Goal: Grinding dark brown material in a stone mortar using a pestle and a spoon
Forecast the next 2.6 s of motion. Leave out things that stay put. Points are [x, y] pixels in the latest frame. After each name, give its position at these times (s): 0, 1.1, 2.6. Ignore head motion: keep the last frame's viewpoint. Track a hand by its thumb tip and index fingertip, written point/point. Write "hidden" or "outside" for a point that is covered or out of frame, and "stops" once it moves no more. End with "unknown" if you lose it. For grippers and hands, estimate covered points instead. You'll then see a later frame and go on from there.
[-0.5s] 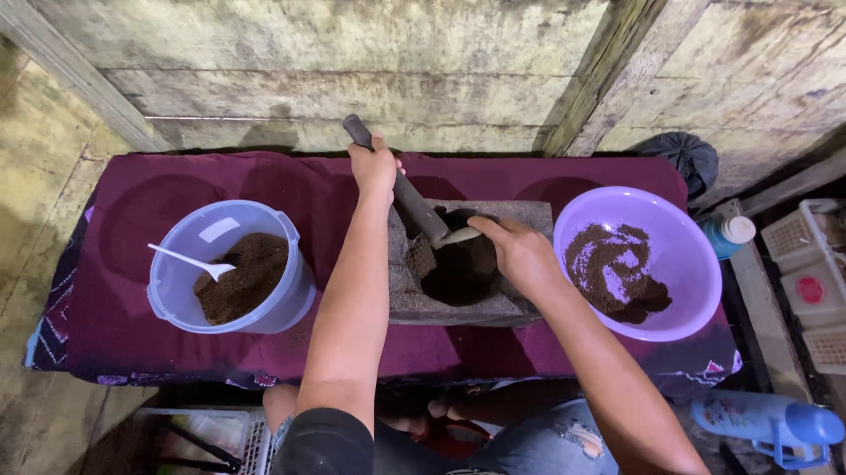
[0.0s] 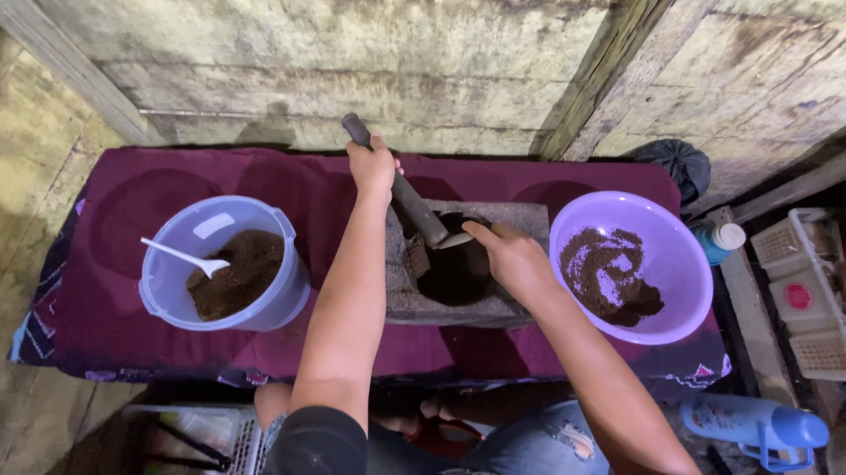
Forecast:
left hand: [374, 135]/[373, 143] [377, 133]/[362, 132] [382, 133]/[356, 122]

